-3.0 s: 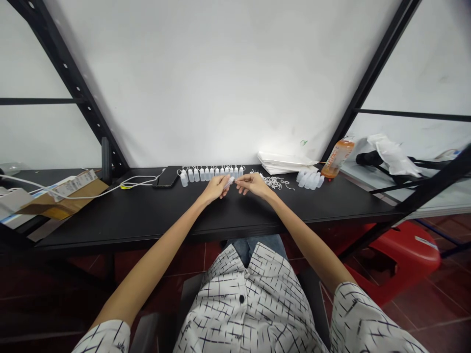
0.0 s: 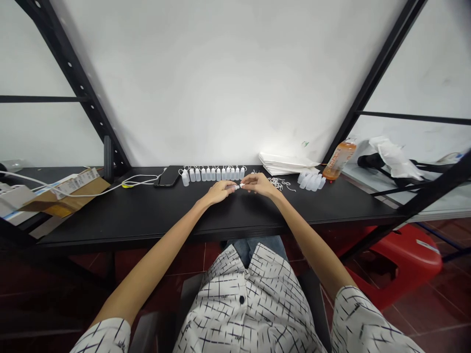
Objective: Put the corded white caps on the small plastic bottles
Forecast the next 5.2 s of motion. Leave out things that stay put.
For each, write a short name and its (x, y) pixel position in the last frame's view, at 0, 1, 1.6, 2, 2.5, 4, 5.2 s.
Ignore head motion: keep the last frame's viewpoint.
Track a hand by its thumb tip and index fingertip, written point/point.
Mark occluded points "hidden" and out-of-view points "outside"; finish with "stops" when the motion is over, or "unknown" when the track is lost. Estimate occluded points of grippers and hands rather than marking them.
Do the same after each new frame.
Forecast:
left hand: (235, 189)/(237, 187) (235, 191)/(236, 186) (237, 190)/(237, 187) (215, 175)/(214, 172) (182, 172)/(174, 169) (183, 171)/(172, 171) (241, 184)/(239, 187)

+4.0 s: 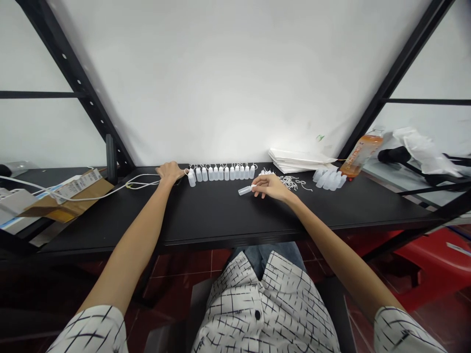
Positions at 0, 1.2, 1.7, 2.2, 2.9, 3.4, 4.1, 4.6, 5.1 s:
left hand: (188, 171)/(177, 170) (252, 184)/(249, 187) (252, 187)/(250, 192) (249, 183)/(247, 191) (250, 188)/(249, 190) (246, 186)/(247, 190) (248, 191)/(249, 190) stops

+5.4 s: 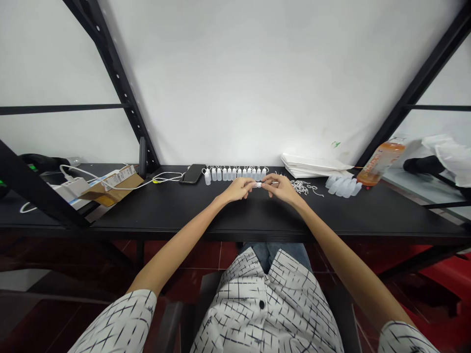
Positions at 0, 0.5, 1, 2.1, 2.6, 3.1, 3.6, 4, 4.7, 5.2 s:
right hand: (260, 184)/(263, 184) (259, 188)/(261, 192) (259, 186)/(262, 193) (258, 186)/(260, 189) (259, 188)/(262, 193) (258, 183)/(261, 190) (258, 194)/(258, 195) (262, 186)/(264, 185) stops

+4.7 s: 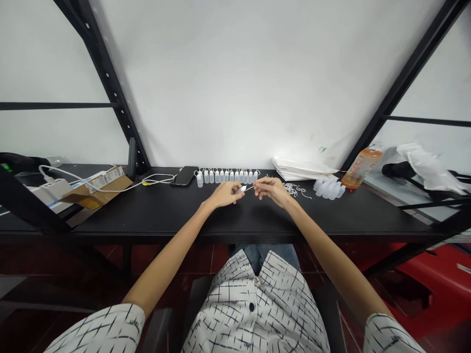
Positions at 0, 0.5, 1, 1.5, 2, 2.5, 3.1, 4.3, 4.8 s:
small translucent plastic bottle: (238, 190) (239, 192) (238, 196) (239, 196) (239, 196) (240, 197) (240, 198) (220, 183) (216, 180)
white cap with cord: (244, 188) (246, 190) (245, 193) (245, 194) (245, 194) (246, 195) (245, 195) (224, 179) (221, 174)
left hand: (245, 194)/(242, 194) (246, 196)/(243, 195) (242, 198)/(245, 194) (241, 198)/(244, 195) (242, 198)/(245, 195) (242, 198)/(245, 196) (241, 198)/(244, 201) (226, 184)/(229, 187) (223, 180)/(225, 177)
right hand: (256, 186)/(255, 186) (255, 187)/(253, 186) (253, 191)/(251, 187) (253, 192)/(250, 187) (253, 193)/(249, 188) (252, 195)/(249, 189) (250, 196)/(247, 188) (229, 176)/(228, 174) (224, 171)/(224, 173)

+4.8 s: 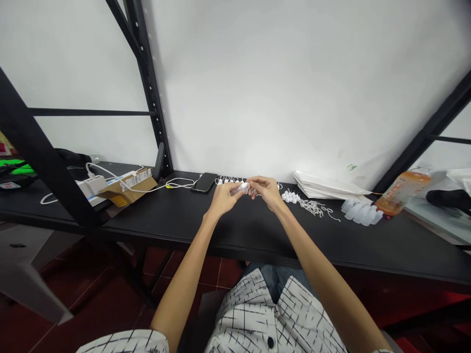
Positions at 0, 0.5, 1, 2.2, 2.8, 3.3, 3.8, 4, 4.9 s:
small translucent plastic bottle: (237, 190) (235, 190) (230, 188) (224, 189) stops
white cap with cord: (244, 185) (242, 185) (232, 181) (225, 182) stops
small translucent plastic bottle: hidden hidden hidden hidden hidden (362, 208) (356, 209) (347, 205) (262, 196)
left hand: (244, 191)/(246, 188) (234, 186)/(230, 176) (211, 185)/(214, 179) (216, 186)/(219, 185) (254, 192)/(256, 194) (264, 202)/(265, 207) (263, 202)/(263, 205) (263, 201)/(263, 205) (268, 198)/(265, 201)
right hand: (248, 182)/(247, 184) (245, 180)/(245, 183) (235, 182)/(232, 184) (227, 182)/(225, 180) (318, 184)/(313, 182) (358, 207)/(362, 205) (354, 208)/(355, 207) (350, 201)/(351, 200) (292, 191)/(291, 189)

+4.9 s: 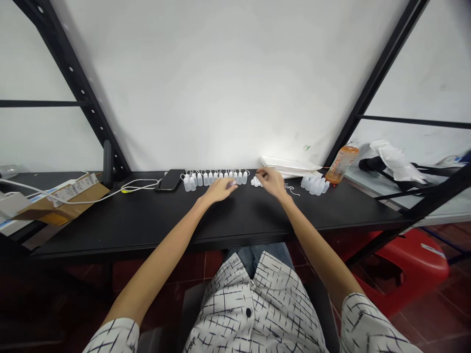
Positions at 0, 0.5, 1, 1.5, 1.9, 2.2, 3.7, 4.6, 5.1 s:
short white cord: hidden (288, 186) (263, 171) (232, 187) stops
left hand: (236, 186)/(235, 189) (236, 190)/(235, 189) (236, 190)/(236, 189) (229, 190)/(228, 191) (229, 191)/(230, 190) (229, 192)/(230, 189) (229, 190)/(234, 186) (228, 178)/(226, 186) (225, 178)/(222, 190)
right hand: (258, 176)/(257, 174) (292, 187)/(291, 187) (263, 171)/(261, 173) (232, 187)/(231, 188) (232, 188)/(230, 188) (231, 189)/(230, 190) (231, 191)/(229, 186) (229, 192)/(229, 193) (226, 191)/(227, 193)

